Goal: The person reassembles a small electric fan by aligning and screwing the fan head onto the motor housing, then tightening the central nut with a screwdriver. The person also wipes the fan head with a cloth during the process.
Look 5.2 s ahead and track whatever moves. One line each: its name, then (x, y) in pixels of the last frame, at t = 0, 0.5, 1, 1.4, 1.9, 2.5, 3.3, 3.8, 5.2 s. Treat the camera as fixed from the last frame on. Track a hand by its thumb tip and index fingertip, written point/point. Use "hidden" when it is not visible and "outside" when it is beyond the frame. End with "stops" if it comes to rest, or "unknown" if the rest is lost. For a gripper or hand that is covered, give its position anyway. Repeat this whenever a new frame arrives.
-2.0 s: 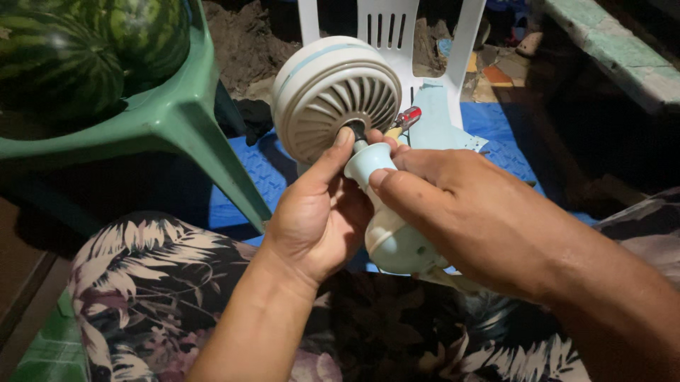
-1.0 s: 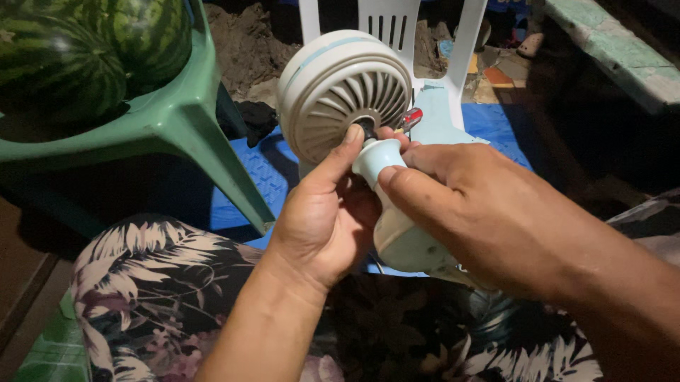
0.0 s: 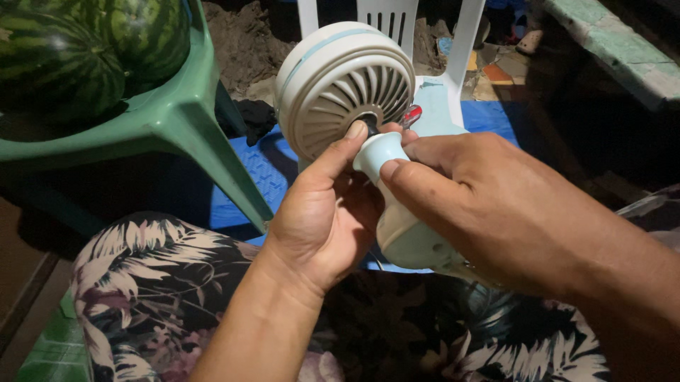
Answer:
small white and blue electric fan: (368, 132) (367, 122) (366, 121) (364, 121) (363, 113) (361, 118) (364, 135) (338, 126) (314, 163)
left hand: (352, 126)/(389, 133) (348, 115)/(393, 117) (347, 126)/(394, 111) (346, 127)/(391, 104) (341, 122)/(390, 102) (285, 132)/(309, 14) (342, 137)/(337, 74) (289, 147)/(350, 153) (305, 162)/(324, 159)
right hand: (393, 167)/(388, 180) (399, 154)/(398, 184) (400, 152)/(419, 203) (405, 155)/(411, 197) (404, 144)/(387, 167) (418, 145)/(410, 181) (405, 152)/(409, 189) (382, 140)/(369, 170) (422, 124)/(413, 119)

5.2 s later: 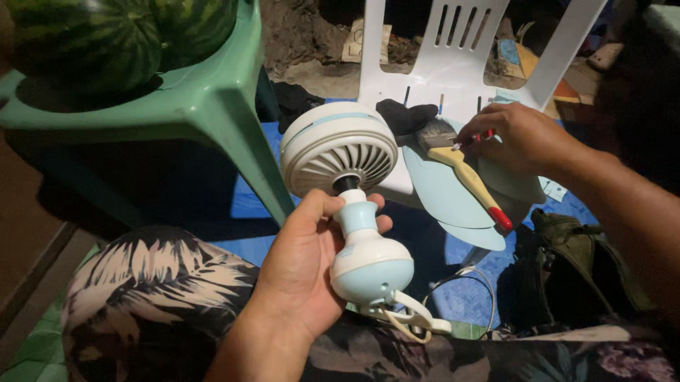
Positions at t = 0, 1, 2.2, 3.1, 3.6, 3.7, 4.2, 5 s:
small white and blue electric fan: (351, 198) (349, 202) (296, 183) (309, 180) (395, 165) (403, 172) (387, 175) (389, 171)
red-handled screwdriver: (478, 137) (473, 125) (484, 121) (521, 128) (576, 139) (593, 153) (537, 188) (555, 223)
left hand: (341, 200)/(362, 192) (338, 207)/(359, 197) (321, 170)/(321, 175) (328, 174)/(335, 175) (438, 167)/(442, 168) (449, 176)/(451, 173) (431, 177)/(428, 183) (440, 187)/(431, 182)
right hand: (473, 150)/(461, 141) (472, 137)/(461, 128) (463, 139)/(470, 141) (394, 153)/(390, 152) (464, 160)/(456, 160) (473, 180)/(464, 177) (531, 210)/(487, 167) (530, 233)/(495, 187)

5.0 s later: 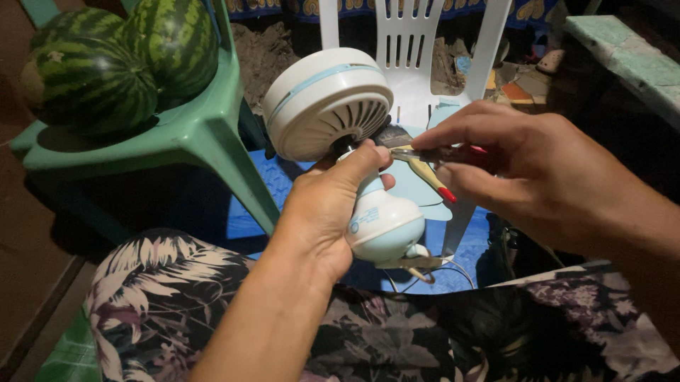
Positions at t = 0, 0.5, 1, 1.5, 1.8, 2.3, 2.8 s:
small white and blue electric fan: (346, 146) (352, 150) (365, 173) (370, 170) (375, 171) (379, 173) (381, 175)
red-handled screwdriver: (441, 155) (425, 168) (456, 139) (444, 130) (443, 126) (440, 126) (438, 128)
left hand: (382, 152)/(380, 154) (388, 159)/(387, 159) (353, 160)/(391, 164) (359, 158)/(404, 164) (367, 160)/(400, 165) (374, 162)/(401, 166) (383, 167)/(407, 171)
right hand: (444, 176)/(421, 149) (438, 168)/(417, 168) (477, 144)/(456, 129) (456, 138)/(442, 116) (448, 140)/(432, 121) (439, 141)/(429, 117) (434, 144)/(425, 124)

